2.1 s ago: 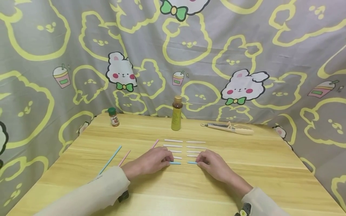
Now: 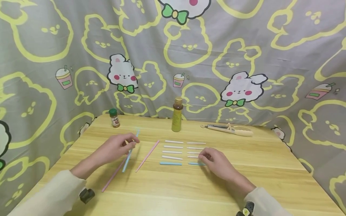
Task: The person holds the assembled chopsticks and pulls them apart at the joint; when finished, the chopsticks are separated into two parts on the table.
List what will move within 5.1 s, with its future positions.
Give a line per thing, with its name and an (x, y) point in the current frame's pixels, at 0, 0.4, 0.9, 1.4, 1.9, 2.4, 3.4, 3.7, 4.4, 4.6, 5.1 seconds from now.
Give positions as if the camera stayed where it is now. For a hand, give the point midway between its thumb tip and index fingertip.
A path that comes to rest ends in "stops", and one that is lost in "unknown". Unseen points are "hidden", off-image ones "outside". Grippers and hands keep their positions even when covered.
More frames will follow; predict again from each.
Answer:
blue chopstick half: (135, 139) (157, 146) (178, 160) (183, 163) (185, 159) (161, 150) (175, 169) (176, 171) (178, 168) (177, 169) (172, 168)
blue chopstick half: (127, 161) (167, 164) (192, 156) (191, 163) (197, 160) (214, 155) (202, 168) (198, 169) stops
left hand: (137, 144) (160, 156) (175, 165) (183, 166) (184, 163) (161, 155) (173, 172) (173, 173) (174, 169) (174, 168) (155, 147)
right hand: (200, 158) (193, 157) (189, 162) (189, 165) (194, 164) (212, 160) (201, 172) (198, 172) stops

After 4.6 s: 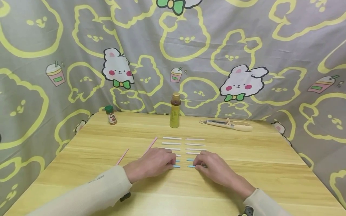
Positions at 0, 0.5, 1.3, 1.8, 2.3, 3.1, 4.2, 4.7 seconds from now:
pink chopstick half: (153, 143) (152, 143) (153, 140) (161, 144) (174, 150) (184, 161) hidden (168, 163)
pink chopstick half: hidden (139, 162) (139, 158) (160, 171) (189, 158) (192, 161) (200, 157) (202, 166)
left hand: (172, 166) (153, 145) (154, 140) (165, 136) (177, 151) (187, 163) unknown
right hand: (195, 168) (195, 168) (195, 168) (194, 162) (190, 159) (193, 165) (201, 162) (203, 169)

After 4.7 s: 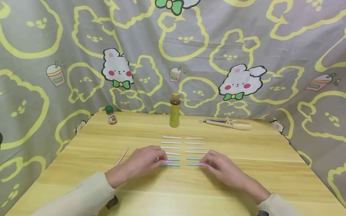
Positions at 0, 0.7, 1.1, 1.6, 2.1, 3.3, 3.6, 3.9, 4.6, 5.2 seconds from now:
pink chopstick half: (168, 161) (174, 170) (172, 170) (169, 171) stops
pink chopstick half: (201, 164) (195, 170) stops
pink chopstick half: (123, 156) (123, 156) (123, 156) (122, 156) (121, 157) (161, 162) (176, 165) (176, 161) (174, 158) (162, 160)
pink chopstick half: hidden (112, 172) (112, 172) (112, 172) (106, 178) (181, 165) (184, 167) (189, 163) (194, 161) (206, 166)
left hand: (166, 164) (171, 173) (169, 172) (137, 155) (113, 169) (164, 166) (176, 167) (178, 165) (173, 160) (161, 164)
right hand: (202, 167) (196, 173) (196, 173) (196, 173) (196, 173) (187, 159) (188, 168) (192, 167) (200, 164) (206, 169)

